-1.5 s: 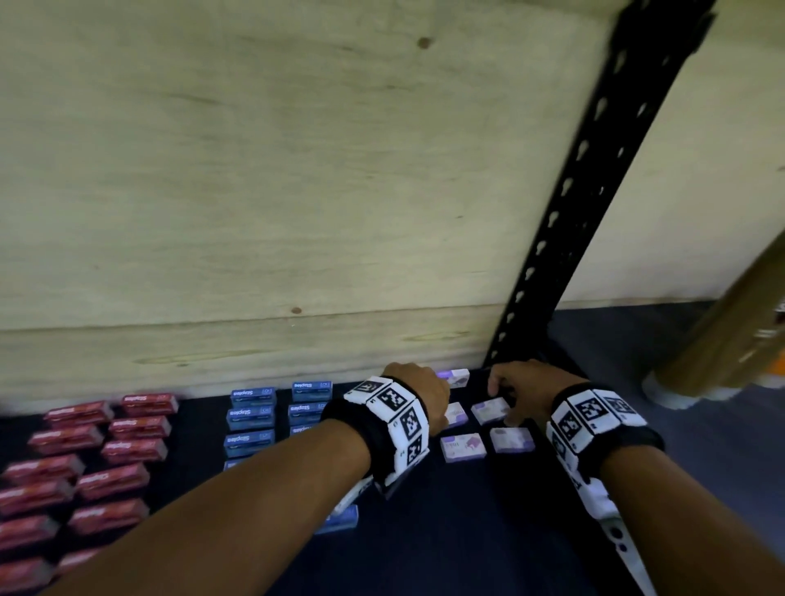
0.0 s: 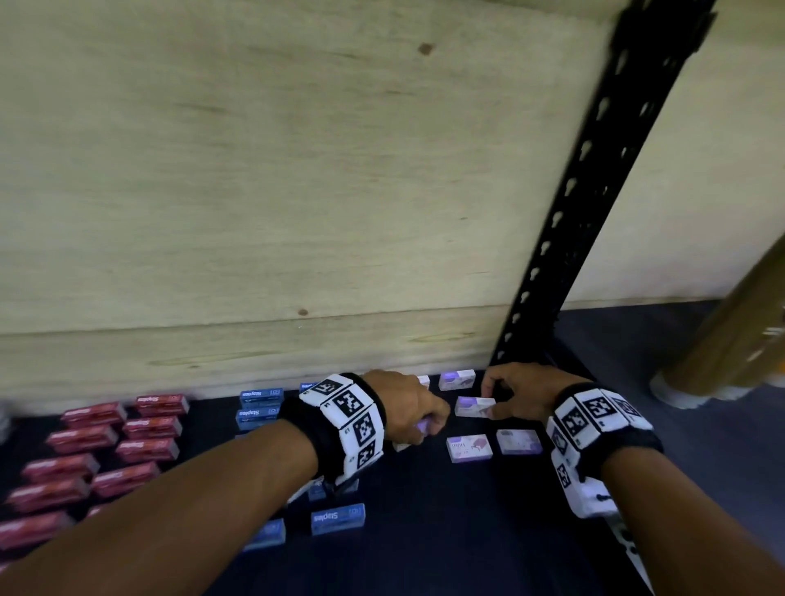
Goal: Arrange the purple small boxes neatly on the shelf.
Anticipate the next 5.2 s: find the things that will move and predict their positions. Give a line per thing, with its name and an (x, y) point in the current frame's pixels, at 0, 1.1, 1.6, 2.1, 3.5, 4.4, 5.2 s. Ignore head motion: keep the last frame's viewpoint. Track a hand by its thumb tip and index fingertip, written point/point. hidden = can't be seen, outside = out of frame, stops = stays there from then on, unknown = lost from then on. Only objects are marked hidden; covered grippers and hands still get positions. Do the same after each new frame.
small purple and white box: (423, 425) (420, 418) (421, 408) (422, 409) hidden (425, 408) (425, 408)
small purple and white box: (469, 449) (469, 449) (469, 449) (469, 449) (429, 445) (426, 435) (420, 438)
small purple and white box: (519, 441) (519, 441) (519, 441) (519, 441) (493, 433) (477, 433) (478, 428)
left hand: (424, 432)/(432, 428) (401, 410)/(400, 391) (404, 405)/(403, 383) (408, 409)/(401, 380) (416, 445)/(409, 424) (420, 432)/(411, 409) (408, 434)/(398, 403)
right hand: (486, 417)/(487, 402) (483, 409)/(481, 393) (478, 400)/(477, 388) (494, 407)/(482, 382) (504, 444)/(500, 424) (482, 435)/(481, 429) (484, 414)/(476, 399)

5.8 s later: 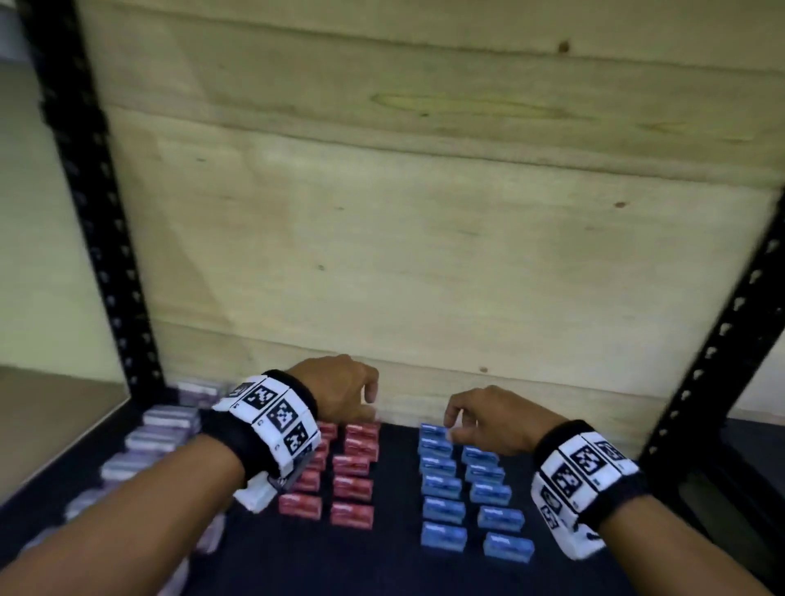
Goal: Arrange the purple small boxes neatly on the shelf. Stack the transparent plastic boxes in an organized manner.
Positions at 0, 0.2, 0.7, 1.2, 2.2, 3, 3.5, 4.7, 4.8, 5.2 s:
transparent plastic box: hidden hidden (49, 579) (52, 577) (68, 592) stops
transparent plastic box: hidden (141, 577) (141, 577) (134, 582) outside stops
transparent plastic box: hidden hidden (76, 535) (76, 535) (76, 535) (95, 542) stops
transparent plastic box: hidden hidden (165, 537) (165, 537) (165, 537) (166, 542) (160, 555) (168, 552) stops
transparent plastic box: hidden hidden (109, 492) (109, 492) (109, 492) (109, 492) (109, 492) (123, 486) (121, 488) (122, 503)
transparent plastic box: hidden hidden hidden hidden hidden (165, 491) (165, 491) (191, 489) (191, 490) (186, 509)
left hand: (377, 415)/(370, 400) (274, 421)/(269, 413) (81, 511)/(75, 510) (65, 552)/(62, 549) (78, 506)/(83, 493) (99, 527)/(98, 525) (93, 539)/(96, 533) (127, 472)/(133, 466) (121, 474)/(131, 468) (117, 491)/(127, 485)
right hand: (444, 435)/(444, 426) (337, 450)/(338, 437) (145, 529)/(154, 511) (123, 587)/(128, 556) (145, 527)/(154, 515) (165, 546)/(169, 526) (156, 559)/(157, 541) (200, 483)/(200, 470) (199, 487)/(199, 473) (193, 509)/(190, 493)

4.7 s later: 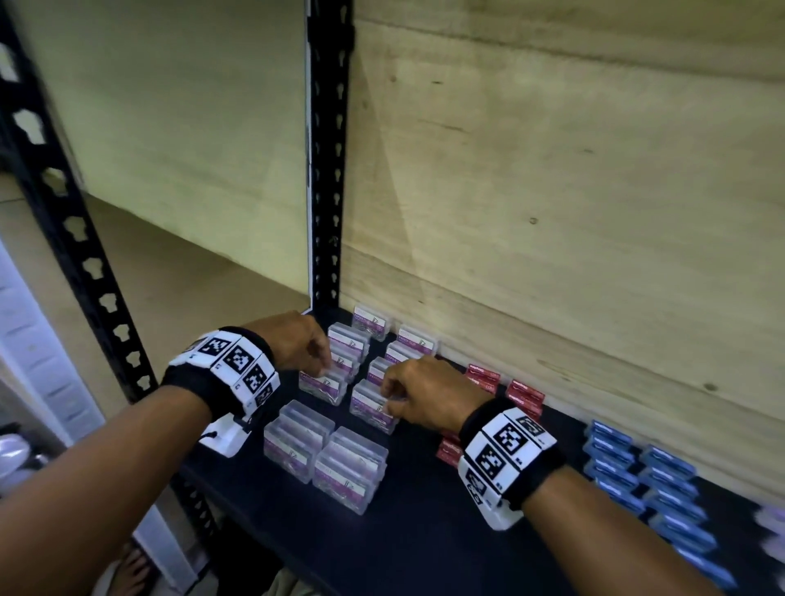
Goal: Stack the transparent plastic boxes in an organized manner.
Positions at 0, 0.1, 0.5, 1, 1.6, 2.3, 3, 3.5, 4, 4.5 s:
transparent plastic box: (323, 385) (322, 386) (323, 399) (322, 408) (321, 408) (326, 410) (325, 411) (322, 406) stops
transparent plastic box: (374, 407) (374, 408) (370, 423) (370, 431) (371, 429) (357, 427) (355, 426) (365, 426) (371, 432) (371, 432)
left hand: (326, 374)/(330, 370) (322, 374)/(329, 371) (320, 388)/(327, 384) (313, 396)/(323, 403) (324, 403)/(346, 386) (266, 462)/(337, 405) (286, 475)/(335, 408) (290, 452)/(335, 370) (337, 351)/(342, 345) (341, 355)/(350, 352)
right hand: (384, 405)/(382, 393) (383, 408)/(381, 395) (379, 426)/(375, 411) (380, 438)/(375, 422) (374, 430)/(374, 415) (340, 512)/(366, 426) (330, 503)/(369, 428) (331, 464)/(370, 397) (394, 382)/(399, 366) (394, 384)/(390, 369)

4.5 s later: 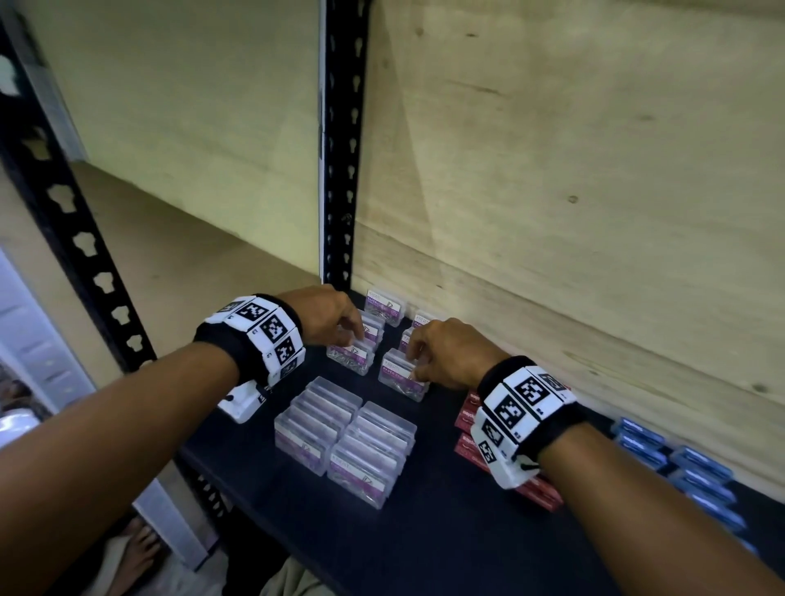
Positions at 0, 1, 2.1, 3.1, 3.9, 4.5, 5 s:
transparent plastic box: (351, 355) (348, 381) stops
transparent plastic box: (404, 375) (394, 408) stops
transparent plastic box: (369, 329) (369, 329) (369, 329) (365, 333) (359, 367) stops
transparent plastic box: (408, 342) (408, 342) (408, 342) (418, 356) (404, 386) (405, 395) (407, 394)
left hand: (354, 341)/(364, 338) (350, 379)/(363, 377) (360, 375)/(360, 374) (373, 333)/(380, 324) (373, 366)/(383, 359) (367, 379)/(380, 372) (381, 345)/(384, 337)
right hand: (411, 374)/(406, 358) (402, 415)/(396, 399) (402, 401)/(399, 392) (424, 357)/(423, 343) (411, 389)/(407, 375) (414, 397)/(406, 387) (421, 366)/(420, 360)

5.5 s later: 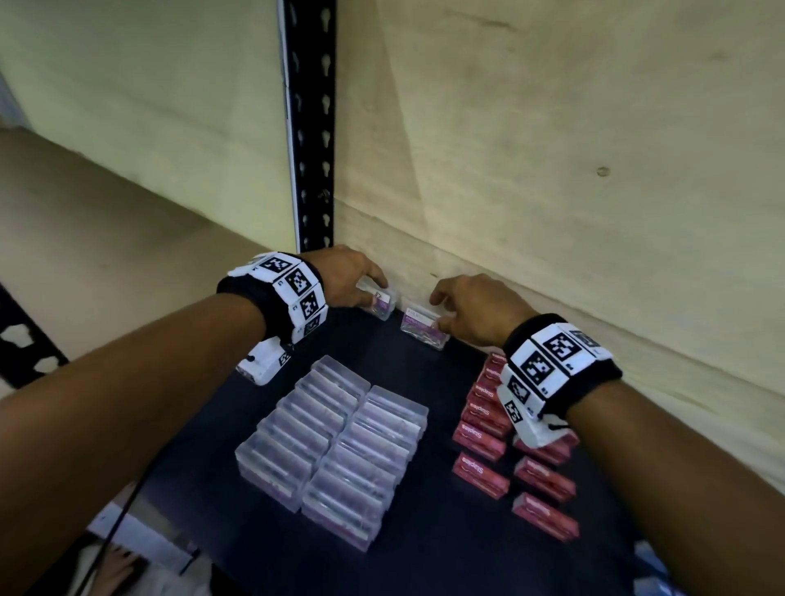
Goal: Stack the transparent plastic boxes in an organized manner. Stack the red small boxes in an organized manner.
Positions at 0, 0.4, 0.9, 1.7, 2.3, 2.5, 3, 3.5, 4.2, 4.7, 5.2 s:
transparent plastic box: (377, 299) (376, 300) (377, 325) (356, 371) (356, 377) stops
transparent plastic box: (424, 326) (424, 329) (417, 348) (403, 390) (404, 394) stops
small red staples box: (481, 476) (481, 476) (481, 476) (481, 476) (481, 476) (481, 476) (481, 476) (486, 482) (463, 566) (465, 571) (466, 583)
small red staples box: (546, 516) (546, 516) (546, 516) (546, 516) (546, 516) (546, 516) (546, 516) (547, 519) outside outside outside
left hand: (377, 300)/(384, 284) (376, 299)/(385, 285) (376, 319)/(391, 308) (352, 366)/(369, 360) (353, 376)/(368, 363) (386, 370)/(393, 354) (476, 467)/(492, 447) (472, 468)/(482, 452) (448, 565)/(468, 548) (446, 571)/(466, 547) (450, 580)/(468, 551)
right hand: (433, 327)/(432, 301) (436, 328)/(431, 309) (427, 351)/(422, 332) (413, 403)/(405, 384) (418, 405)/(405, 388) (453, 412)/(442, 391) (566, 514)/(563, 492) (581, 537)/(577, 523) outside outside outside

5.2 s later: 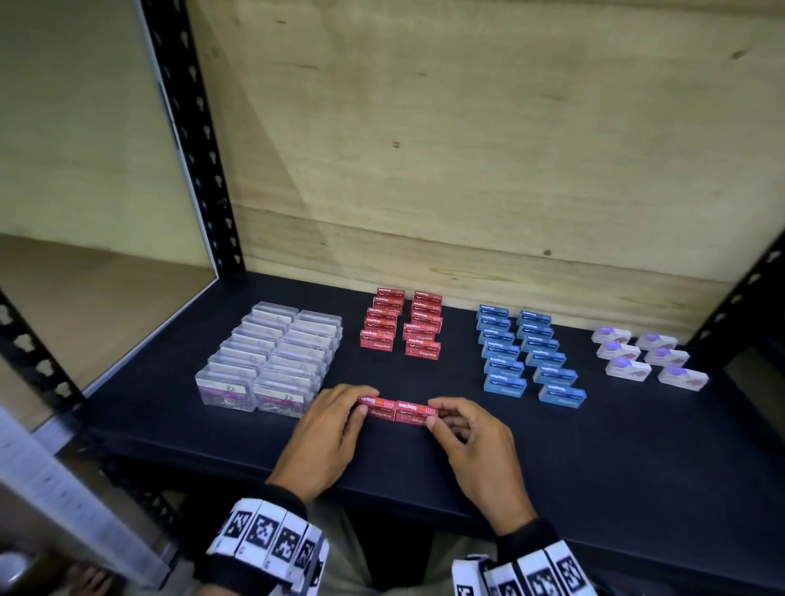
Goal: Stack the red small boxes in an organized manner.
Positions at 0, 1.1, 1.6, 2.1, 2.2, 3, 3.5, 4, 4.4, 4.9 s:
small red staples box: (377, 340) (377, 340) (377, 340) (377, 340) (378, 340) (366, 377) (368, 396) (376, 398) (385, 401) (377, 398)
small red staples box: (422, 349) (422, 349) (422, 349) (422, 349) (422, 347) (424, 392) (430, 406) (420, 404) stops
left hand: (365, 406)/(376, 392) (365, 406)/(376, 390) (393, 356)/(400, 332) (370, 331)/(380, 321) (365, 332)/(376, 324) (353, 367)/(363, 364) (343, 403)/(362, 390) (366, 417)/(380, 390) (377, 419)/(386, 396) (374, 376)/(386, 352)
right hand: (429, 422)/(427, 406) (428, 421)/(428, 407) (434, 378)/(435, 356) (437, 340)/(437, 332) (440, 342)/(439, 338) (441, 386)/(440, 387) (449, 415)/(442, 402) (424, 429)/(419, 404) (419, 427)/(412, 402) (428, 383)/(418, 356)

